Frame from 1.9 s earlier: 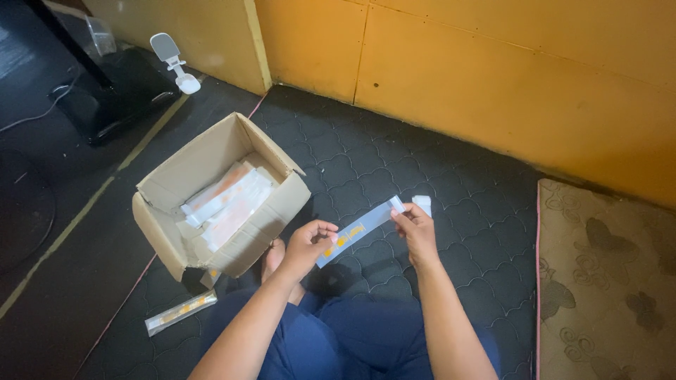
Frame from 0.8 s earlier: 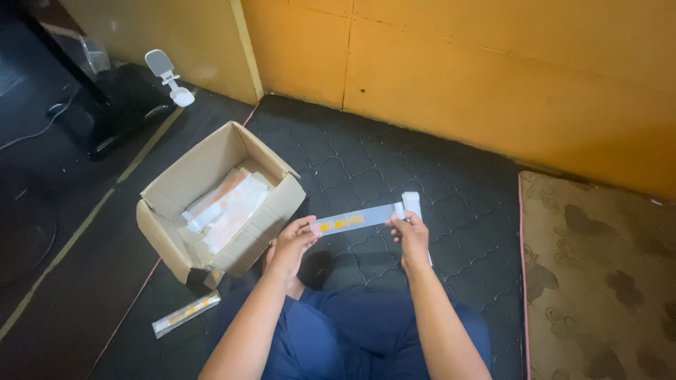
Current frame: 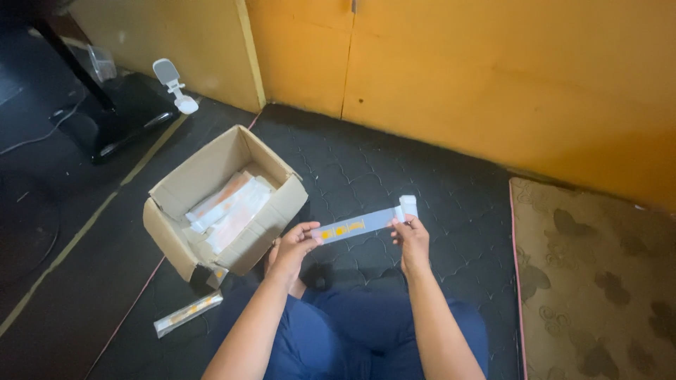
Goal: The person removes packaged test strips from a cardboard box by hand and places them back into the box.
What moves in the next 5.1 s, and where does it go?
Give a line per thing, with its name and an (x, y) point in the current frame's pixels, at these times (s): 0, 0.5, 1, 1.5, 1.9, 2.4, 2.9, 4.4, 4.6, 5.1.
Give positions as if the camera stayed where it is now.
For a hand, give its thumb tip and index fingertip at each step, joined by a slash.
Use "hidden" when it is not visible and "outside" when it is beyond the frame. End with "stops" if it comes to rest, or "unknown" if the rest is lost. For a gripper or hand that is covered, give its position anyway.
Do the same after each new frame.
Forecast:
clear plastic strip packet with orange print: (356, 226) (345, 230) (346, 228) (341, 225) (338, 224) (339, 223) (331, 226) (336, 215) (340, 217) (346, 215)
left hand: (322, 243)/(318, 223) (304, 223)/(297, 211) (302, 222)/(297, 211) (298, 222)/(292, 214) (293, 217)/(290, 210) (348, 230)/(347, 211) (358, 224)/(365, 214) (337, 210)/(344, 206) (333, 210)/(340, 204) (315, 206)/(321, 199)
right hand: (394, 221)/(395, 219) (378, 240)/(381, 231) (382, 240)/(381, 222) (382, 236)/(381, 224) (380, 235)/(379, 224) (369, 234)/(367, 225) (359, 237)/(359, 234) (371, 227)/(370, 228) (371, 227)/(370, 228) (382, 223)/(382, 221)

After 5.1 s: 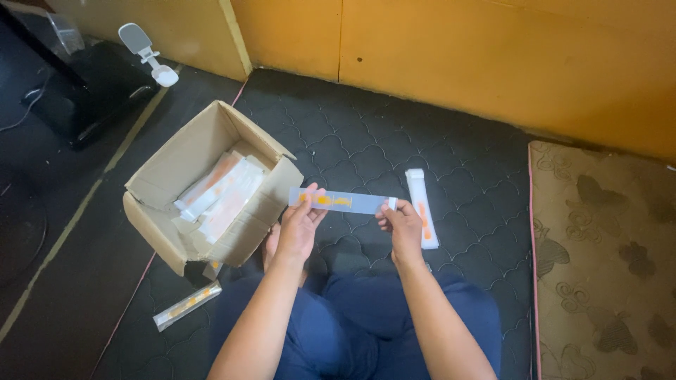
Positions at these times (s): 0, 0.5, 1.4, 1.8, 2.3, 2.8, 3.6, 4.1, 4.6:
clear plastic strip packet with orange print: (343, 202) (352, 202) (386, 234) (386, 228) (376, 217) (356, 205) (370, 201) (368, 216) (371, 214)
left hand: (307, 194)/(314, 185) (298, 195)/(305, 185) (345, 220)/(345, 216) (339, 216)/(340, 212) (325, 212)/(327, 206) (304, 205)/(306, 200) (319, 224)/(315, 216) (366, 272)/(371, 253) (379, 187)/(391, 199)
right hand: (384, 208)/(384, 205) (391, 206)/(391, 204) (349, 227)/(349, 214) (354, 224)/(353, 213) (369, 216)/(367, 205) (389, 206)/(387, 203) (407, 193)/(415, 182) (384, 178)/(386, 170) (376, 186)/(381, 176)

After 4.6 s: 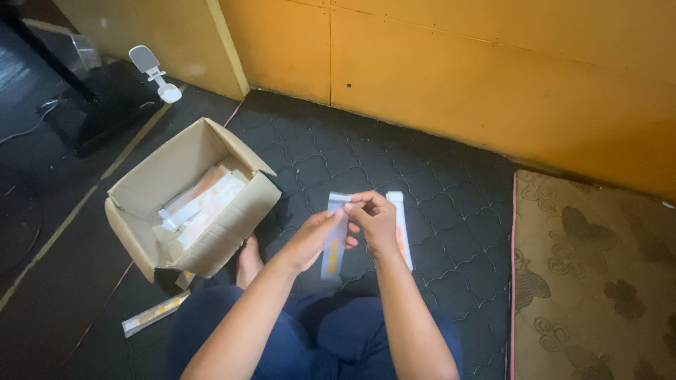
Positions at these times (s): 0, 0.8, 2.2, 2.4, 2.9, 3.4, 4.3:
clear plastic strip packet with orange print: (336, 235) (334, 248) (333, 220) (337, 227) (338, 236) (345, 240) (344, 243)
left hand: (342, 209)/(356, 221) (340, 251)/(351, 259) (337, 263)/(346, 270) (339, 270)/(349, 279) (343, 276)/(352, 287) (347, 283)/(354, 292) (336, 276)/(357, 286)
right hand: (344, 208)/(350, 198) (343, 209)/(348, 200) (324, 256)/(316, 253) (329, 238)/(322, 237) (334, 215)/(328, 211) (355, 198)/(349, 203) (355, 197)/(352, 201)

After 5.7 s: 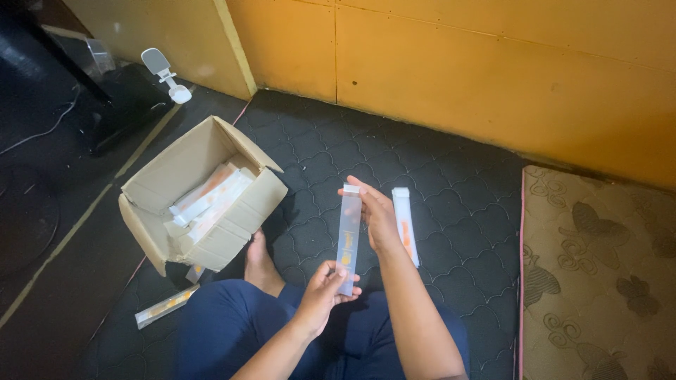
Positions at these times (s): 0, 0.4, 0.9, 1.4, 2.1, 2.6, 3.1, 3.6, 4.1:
clear plastic strip packet with orange print: (349, 239) (346, 239) (347, 237) (345, 241) (351, 235) (337, 217) (332, 220) (342, 228) (345, 228)
left hand: (344, 270)/(345, 274) (346, 272)/(353, 267) (344, 242)/(356, 238) (350, 228)/(363, 229) (352, 280)/(364, 282) (339, 264)/(352, 266) (337, 261)/(351, 264) (346, 271)/(359, 277) (335, 271)/(346, 274)
right hand: (361, 189)/(348, 178) (353, 193)/(341, 193) (352, 195)/(348, 188) (350, 198)/(348, 188) (357, 193)/(351, 187) (331, 238)/(321, 221) (330, 246)/(320, 242) (343, 221)/(334, 216) (360, 199)/(357, 201)

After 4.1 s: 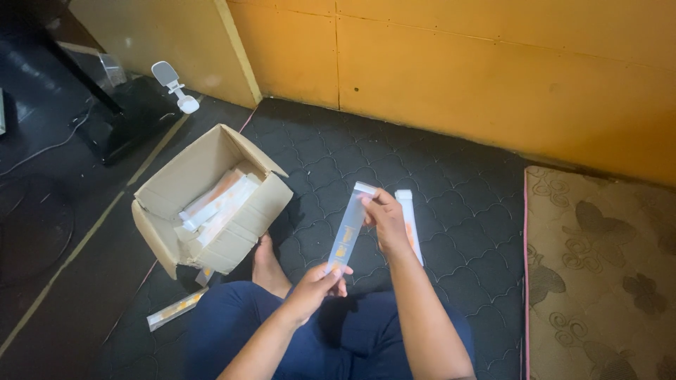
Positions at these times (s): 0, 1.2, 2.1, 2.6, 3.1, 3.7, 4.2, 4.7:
clear plastic strip packet with orange print: (350, 228) (321, 230) (323, 240) (331, 235) (329, 234) (327, 228) (316, 231) (311, 233)
left hand: (341, 269)/(351, 273) (283, 229)/(288, 232) (276, 232)/(279, 233) (291, 226)/(296, 225) (290, 224)/(291, 226) (284, 222)/(285, 220) (283, 220)/(294, 208) (323, 238)/(330, 221)
right hand: (363, 199)/(360, 201) (356, 249)/(358, 248) (360, 252)/(364, 249) (360, 249)/(364, 243) (359, 248)/(362, 243) (367, 244)/(369, 239) (355, 247)/(359, 241) (345, 254)/(350, 251)

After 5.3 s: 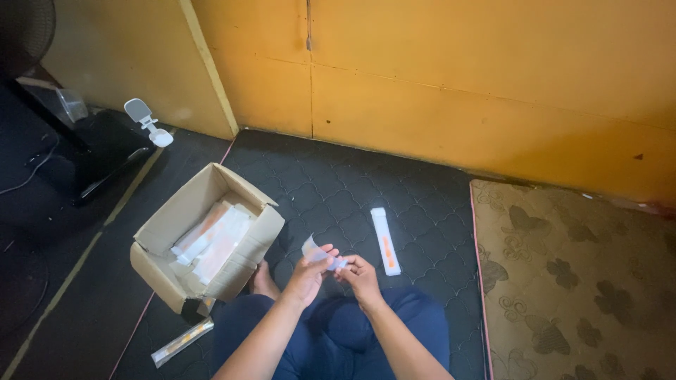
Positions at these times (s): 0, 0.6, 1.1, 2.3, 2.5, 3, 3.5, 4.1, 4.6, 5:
clear plastic strip packet with orange print: (321, 256) (313, 259) (318, 257) (335, 251) (332, 255) (331, 266) (325, 273) (318, 295) (317, 328) (335, 327)
left hand: (333, 259)/(329, 245) (316, 255)/(314, 244) (298, 250)/(299, 239) (289, 248)/(293, 239) (287, 250)/(290, 242) (288, 265)/(289, 256) (279, 278)/(280, 268) (266, 298)/(267, 285) (259, 337)/(260, 325) (284, 348)/(282, 338)
right hand: (335, 269)/(337, 260) (345, 272)/(347, 265) (357, 266)/(361, 260) (346, 259)/(346, 258) (322, 262)/(321, 257) (290, 269)/(292, 257) (296, 276)/(299, 266) (342, 291)/(343, 296) (362, 317)/(362, 316) (371, 305)/(374, 300)

